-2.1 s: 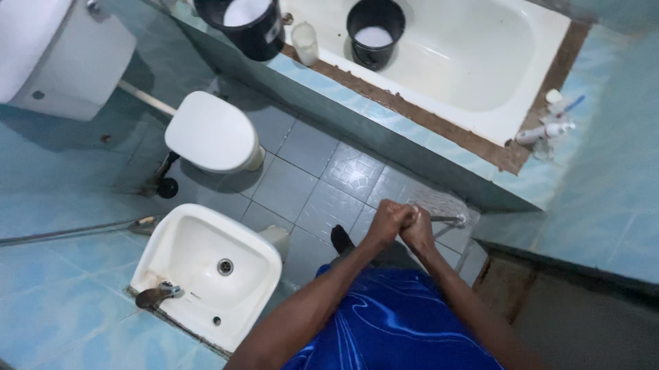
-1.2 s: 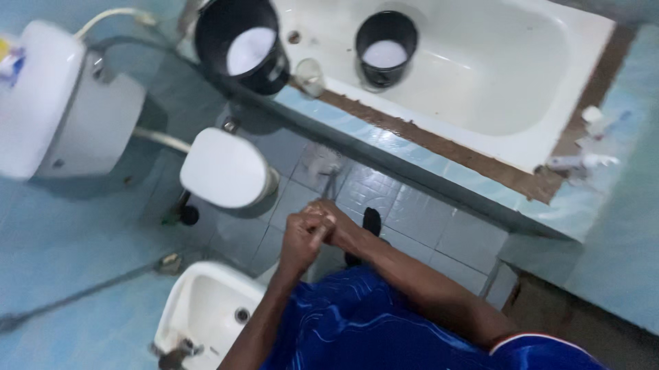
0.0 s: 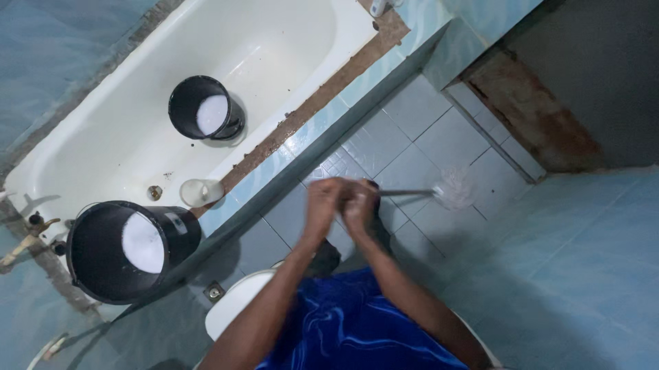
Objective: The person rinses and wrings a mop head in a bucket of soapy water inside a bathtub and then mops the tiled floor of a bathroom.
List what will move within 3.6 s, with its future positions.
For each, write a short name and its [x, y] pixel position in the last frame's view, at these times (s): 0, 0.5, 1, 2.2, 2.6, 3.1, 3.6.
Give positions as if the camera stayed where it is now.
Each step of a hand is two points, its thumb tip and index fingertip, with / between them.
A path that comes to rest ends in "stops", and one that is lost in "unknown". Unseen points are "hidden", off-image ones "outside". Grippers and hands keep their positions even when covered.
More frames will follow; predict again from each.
string mop with long handle: [424, 193] [351, 150] [499, 178] [519, 145] [479, 160] [405, 125] [432, 96]
left hand: [343, 185]/[349, 193] [302, 201]/[301, 218] [421, 238]/[430, 212] [435, 178]/[420, 170] [388, 203]/[377, 204] [365, 198]/[362, 199] [384, 199]/[377, 196]
right hand: [349, 190]/[343, 189] [282, 215]/[290, 216] [446, 198]/[448, 199] [426, 163]/[422, 164] [411, 174]/[404, 176] [356, 166]/[356, 170] [390, 162]/[385, 174]

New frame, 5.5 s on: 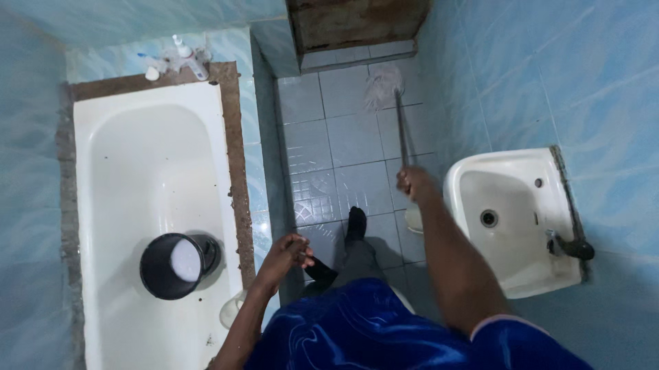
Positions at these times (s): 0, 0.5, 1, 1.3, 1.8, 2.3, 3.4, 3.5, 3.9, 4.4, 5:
string mop with long handle: [398, 115] [401, 185] [398, 152] [372, 122] [305, 184] [300, 166] [298, 178] [308, 172] [393, 163] [304, 169] [364, 148]
left hand: [301, 238]/[307, 244] [290, 236]/[297, 240] [286, 225]/[293, 231] [285, 218]/[291, 224] [356, 242]/[348, 216] [346, 197]/[336, 196] [320, 201]/[310, 223] [328, 197]/[321, 211] [382, 204]/[387, 197] [323, 204]/[318, 209] [373, 190]/[371, 179]
right hand: [401, 172]/[402, 177] [415, 299]/[409, 295] [397, 210]/[400, 222] [379, 191]/[384, 203] [369, 253]/[371, 241] [325, 228]/[338, 232] [308, 254]/[320, 254] [315, 245]/[322, 247] [347, 223]/[354, 224] [298, 244]/[310, 243] [341, 210]/[348, 210]

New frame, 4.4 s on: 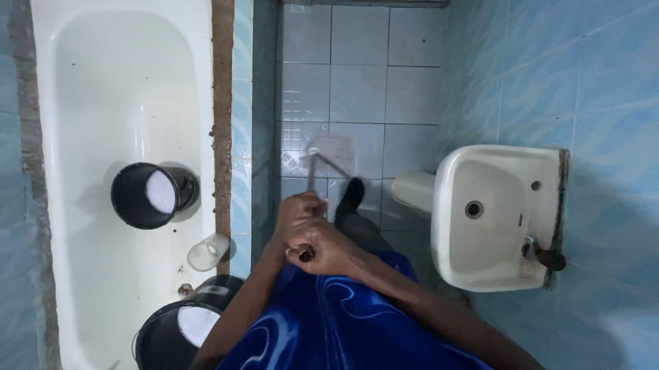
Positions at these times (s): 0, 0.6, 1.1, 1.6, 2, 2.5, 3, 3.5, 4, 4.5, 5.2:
string mop with long handle: [313, 162] [390, 152] [468, 80] [503, 4] outside outside outside [416, 5] [406, 59] outside [420, 172]
left hand: [328, 204]/[322, 208] [389, 200]/[389, 188] [462, 139]/[462, 122] [491, 77]/[493, 60] [504, 12]/[497, 6] outside outside outside/[441, 15] outside/[418, 15] outside [431, 133]/[433, 144]
right hand: [292, 255]/[306, 255] [348, 222]/[356, 225] [449, 123]/[458, 145] [491, 51]/[497, 72] outside outside outside outside outside outside [487, 126]/[492, 111]

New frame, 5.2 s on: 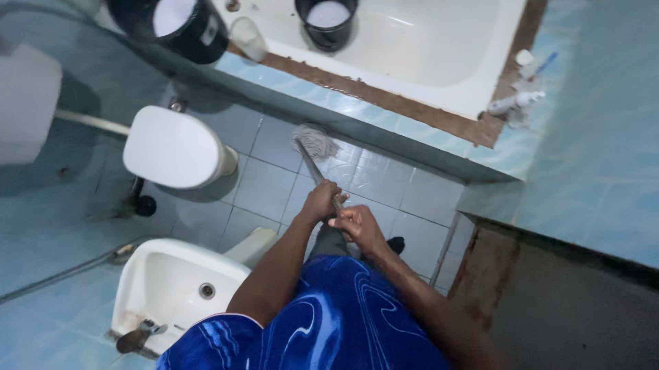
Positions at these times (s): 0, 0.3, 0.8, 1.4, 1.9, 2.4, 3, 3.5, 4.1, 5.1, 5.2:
string mop with long handle: [311, 164] [292, 184] [266, 178] [296, 168] [307, 168] [294, 215] [297, 236] [301, 244] [288, 256] [463, 280] [463, 282]
left hand: [349, 198]/[338, 199] [353, 213]/[355, 209] [327, 210]/[323, 212] [374, 206]/[370, 199] [365, 197]/[361, 194] [369, 218]/[362, 220] [374, 238]/[370, 235] [403, 271]/[403, 267] [368, 270]/[360, 267] [523, 345]/[514, 334] [519, 340]/[512, 327]
right hand: [334, 221]/[348, 231] [355, 210]/[369, 233] [315, 226]/[328, 236] [370, 228]/[385, 243] [361, 204]/[373, 220] [372, 240]/[375, 245] [370, 269]/[376, 268] [409, 294]/[416, 308] [357, 281]/[356, 279] outside [552, 366]/outside

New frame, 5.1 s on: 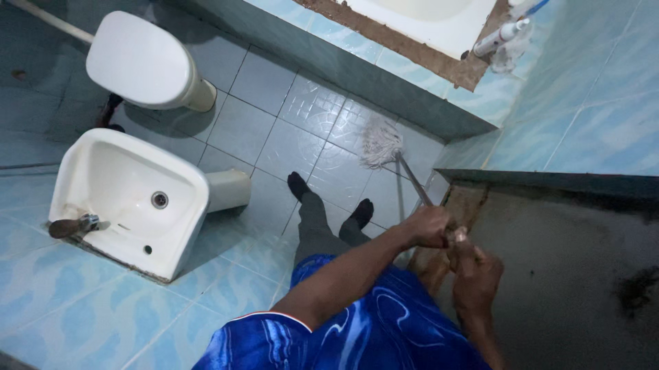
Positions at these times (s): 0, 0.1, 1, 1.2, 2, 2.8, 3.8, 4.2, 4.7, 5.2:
string mop with long handle: [406, 169] [406, 171] [397, 180] [443, 201] [294, 209] [336, 160] outside outside outside outside
left hand: [453, 241]/[448, 233] [451, 237]/[448, 227] [463, 244]/[463, 230] [486, 263]/[476, 260] [347, 232]/[344, 231] [412, 185]/[412, 183] [300, 86]/[293, 62] outside outside outside
right hand: [460, 237]/[460, 266] [469, 230]/[462, 257] [506, 250]/[492, 270] [482, 264]/[477, 292] [324, 276]/[335, 280] [421, 184]/[424, 205] outside outside outside outside

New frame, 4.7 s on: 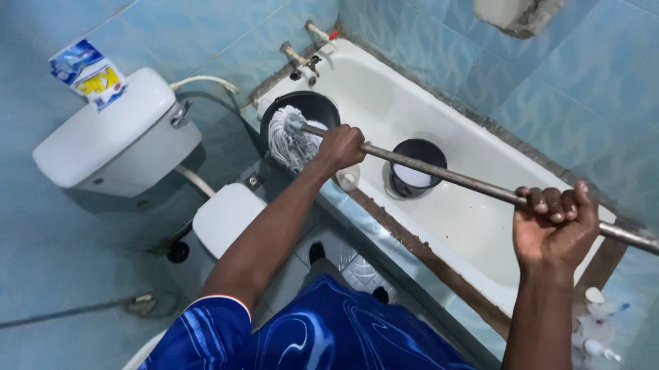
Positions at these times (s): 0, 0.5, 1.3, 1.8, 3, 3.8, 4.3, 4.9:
string mop with long handle: [427, 169] [374, 102] [376, 110] [363, 80] [381, 151] [305, 104] [296, 106] [294, 114]
left hand: [367, 146]/[356, 151] [340, 104]/[335, 107] [333, 128]/[328, 127] [343, 102]/[334, 112] [361, 135]/[364, 127] [286, 102]/[313, 114] [276, 88]/[296, 85] [274, 82]/[290, 76]
right hand: [586, 185]/[577, 219] [458, 78]/[455, 103] [356, 66]/[357, 78] [404, 17]/[402, 43] [320, 143]/[325, 142] [305, 102]/[307, 109] [304, 106]/[299, 115] [304, 83]/[286, 95]

